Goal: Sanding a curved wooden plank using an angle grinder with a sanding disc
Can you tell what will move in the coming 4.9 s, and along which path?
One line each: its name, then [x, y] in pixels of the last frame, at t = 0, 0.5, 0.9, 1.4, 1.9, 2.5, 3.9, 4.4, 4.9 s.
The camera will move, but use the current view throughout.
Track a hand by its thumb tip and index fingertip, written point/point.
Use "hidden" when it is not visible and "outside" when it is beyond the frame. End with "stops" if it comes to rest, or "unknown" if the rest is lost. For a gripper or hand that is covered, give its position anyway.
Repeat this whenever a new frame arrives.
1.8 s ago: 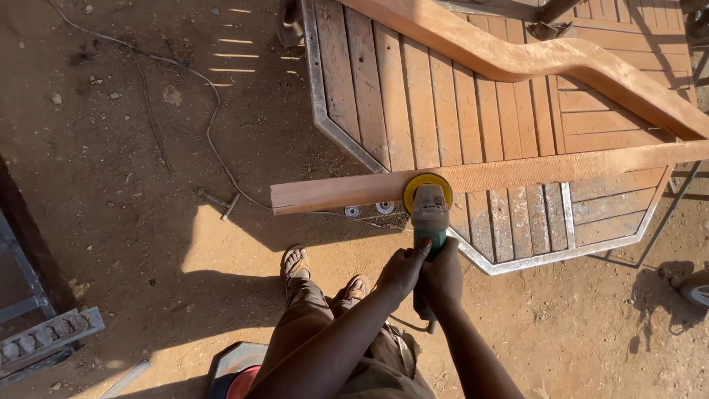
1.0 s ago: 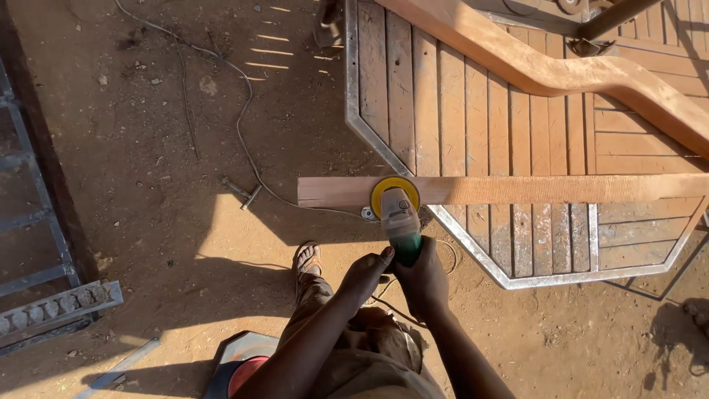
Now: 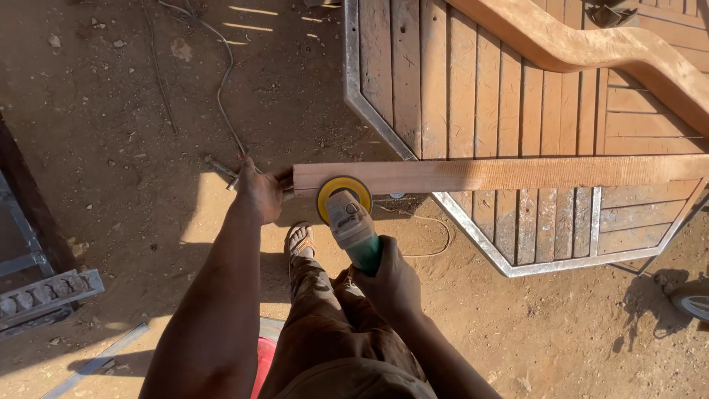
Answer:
green angle grinder with yellow sanding disc: [359, 241] [343, 237] [353, 233] [479, 220] [419, 207] [349, 204] [550, 223] [494, 220] [623, 223]
long slender wooden plank, slightly curved: [526, 173] [514, 171] [532, 166] [559, 161] [560, 165] [551, 166] [633, 178] [636, 181] [627, 177]
left hand: [243, 159]/[297, 165] [241, 156]/[299, 167] [243, 159]/[299, 169] [244, 162]/[295, 167] [248, 162]/[296, 170] [248, 163]/[297, 170] [316, 168]/[294, 177] [312, 164]/[299, 186] [309, 166]/[288, 178]
right hand: [354, 271]/[379, 246] [340, 268]/[364, 246] [347, 265]/[374, 244] [451, 234]/[488, 235] [406, 237]/[437, 222] [344, 235]/[370, 211] [528, 243]/[556, 238] [490, 251]/[511, 235] [599, 238]/[625, 236]

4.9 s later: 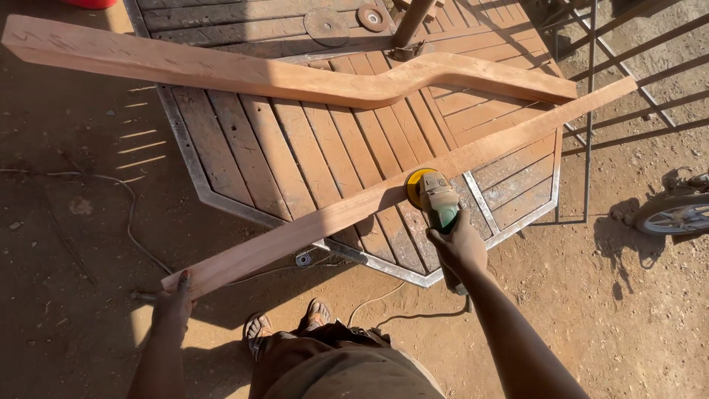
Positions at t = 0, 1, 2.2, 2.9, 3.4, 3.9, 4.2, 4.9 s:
green angle grinder with yellow sanding disc: [443, 211] [452, 188] [324, 250] [394, 223] [328, 245] [317, 258] [205, 313] [231, 295]
long slender wooden plank, slightly curved: [427, 174] [424, 180] [413, 184] [416, 177] [414, 180] [398, 183] [387, 184] [380, 185]
left hand: [185, 271]/[176, 288] [187, 274]/[178, 288] [192, 276]/[186, 287] [187, 274]/[186, 285] [186, 274]/[189, 285] [125, 266]/[162, 274] [107, 269]/[174, 270] [111, 276]/[174, 271]
right hand: [430, 232]/[454, 219] [435, 204]/[461, 200] [312, 283]/[341, 260] [377, 242]/[404, 239] [326, 274]/[347, 256] [305, 286]/[335, 264] [202, 347]/[225, 304] [223, 329]/[255, 296]

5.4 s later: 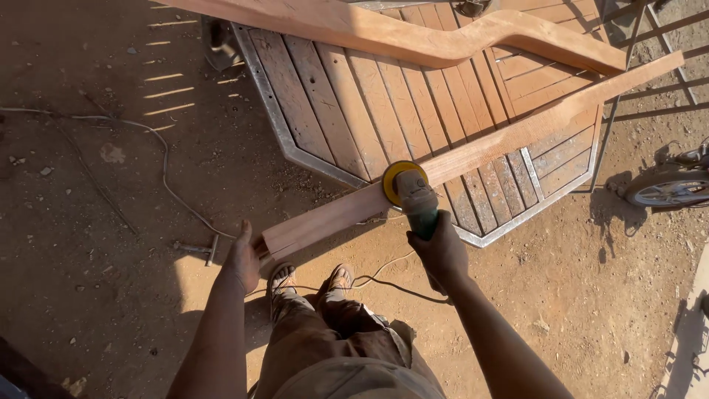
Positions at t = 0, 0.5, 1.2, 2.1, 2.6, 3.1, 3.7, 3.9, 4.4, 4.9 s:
green angle grinder with yellow sanding disc: [421, 212] [388, 233] [560, 154] [544, 169] [521, 190] [567, 171] [580, 156] [585, 147] [554, 146] [552, 147]
long slender wooden plank, slightly curved: [481, 151] [487, 153] [521, 135] stops
left hand: [241, 211]/[269, 227] [292, 232]/[249, 226] [414, 167]/[397, 174] [418, 150]/[407, 167] stops
right hand: [410, 236]/[437, 220] [391, 260]/[402, 231] [550, 176]/[570, 164] [545, 190]/[558, 169] [530, 213]/[533, 186] [561, 194]/[578, 178] [573, 177]/[592, 162] [573, 168]/[594, 154] [555, 168]/[565, 147] [548, 170]/[565, 154]

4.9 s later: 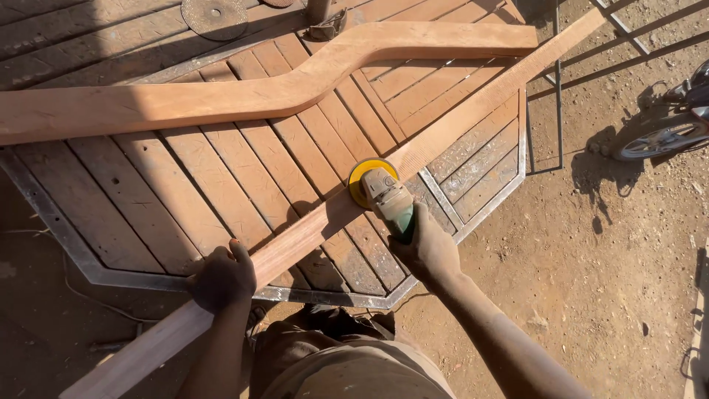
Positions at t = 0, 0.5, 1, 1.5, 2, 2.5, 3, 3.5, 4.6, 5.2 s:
green angle grinder with yellow sanding disc: [394, 207] [437, 187] [343, 255] [412, 198] [234, 321] [341, 269] [301, 293] [451, 174] [466, 261] [373, 252]
long slender wooden plank, slightly curved: [373, 184] [371, 186] [370, 189] [366, 195] [353, 202] [352, 203] [354, 201] [376, 176] [372, 176] [277, 204]
left hand: [232, 244]/[233, 263] [233, 244]/[233, 263] [232, 247]/[233, 263] [228, 319]/[180, 292] [149, 375]/[108, 365] [159, 378]/[110, 364] [159, 378]/[110, 363] [164, 364]/[131, 346] [291, 247]/[279, 210] [242, 244]/[227, 212]
right hand: [391, 240]/[414, 210] [426, 218]/[453, 191] [361, 281]/[356, 241] [397, 225]/[429, 210] [255, 353]/[260, 314] [335, 301]/[359, 286] [314, 329]/[327, 303] [436, 204]/[462, 192] [444, 271]/[452, 271] [337, 270]/[357, 271]

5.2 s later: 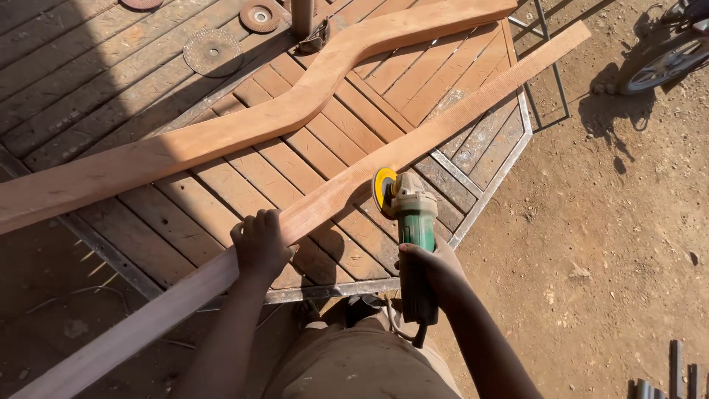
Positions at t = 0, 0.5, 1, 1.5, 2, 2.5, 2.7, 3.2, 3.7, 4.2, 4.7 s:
green angle grinder with yellow sanding disc: [415, 227] [377, 218] [413, 207] [365, 236] [357, 237] [402, 206] [366, 223] [391, 200] [429, 180] [481, 164] [422, 174]
long slender wooden plank, slightly curved: [316, 207] [316, 210] [321, 207] [313, 213] [310, 214] [314, 211] [306, 216] [322, 207] [336, 198] [348, 188] [343, 193]
left hand: [293, 249]/[275, 223] [292, 245]/[275, 223] [285, 245]/[276, 224] [279, 247]/[266, 229] [286, 241]/[266, 231] [275, 247]/[265, 233] [274, 247]/[265, 232] [284, 251]/[269, 230] [290, 248]/[271, 229] [292, 240]/[279, 227] [295, 238]/[282, 225]
right hand: [387, 249]/[404, 248] [363, 249]/[391, 227] [393, 237]/[425, 221] [361, 272]/[385, 242] [354, 275]/[377, 248] [391, 237]/[418, 216] [361, 262]/[383, 232] [396, 233]/[410, 199] [434, 210]/[441, 182] [474, 181]/[487, 169] [431, 201]/[433, 171]

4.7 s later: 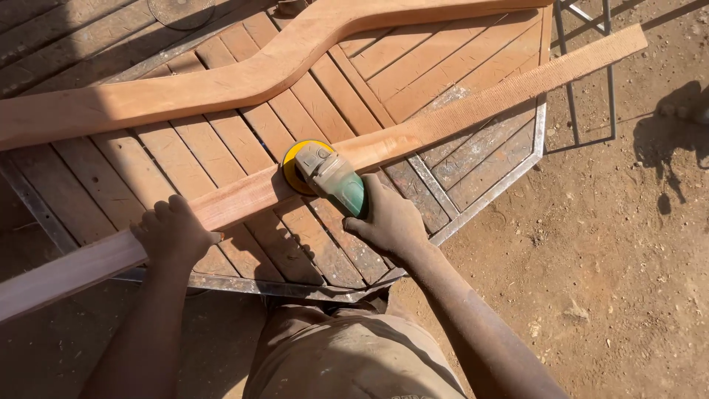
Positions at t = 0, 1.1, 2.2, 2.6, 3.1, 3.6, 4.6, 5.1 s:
green angle grinder with yellow sanding disc: [343, 188] [304, 197] [270, 209] [320, 206] [334, 214] [257, 240] [258, 245] [217, 243]
long slender wooden plank, slightly curved: [268, 188] [249, 194] [221, 206] [214, 207] [223, 204] [229, 207] [215, 214] [209, 217]
left hand: [194, 230]/[182, 214] [181, 219]/[175, 211] [177, 237]/[162, 221] [166, 233]/[157, 220] [166, 230]/[154, 220] [188, 234]/[165, 218] [143, 265]/[109, 242] [145, 264]/[109, 242]
right hand: [344, 223]/[361, 186] [328, 236]/[329, 191] [264, 249]/[295, 212] [292, 235]/[337, 220] [309, 244]/[350, 225] [249, 281]/[278, 236] [257, 286]/[276, 255] [214, 278]/[241, 251]

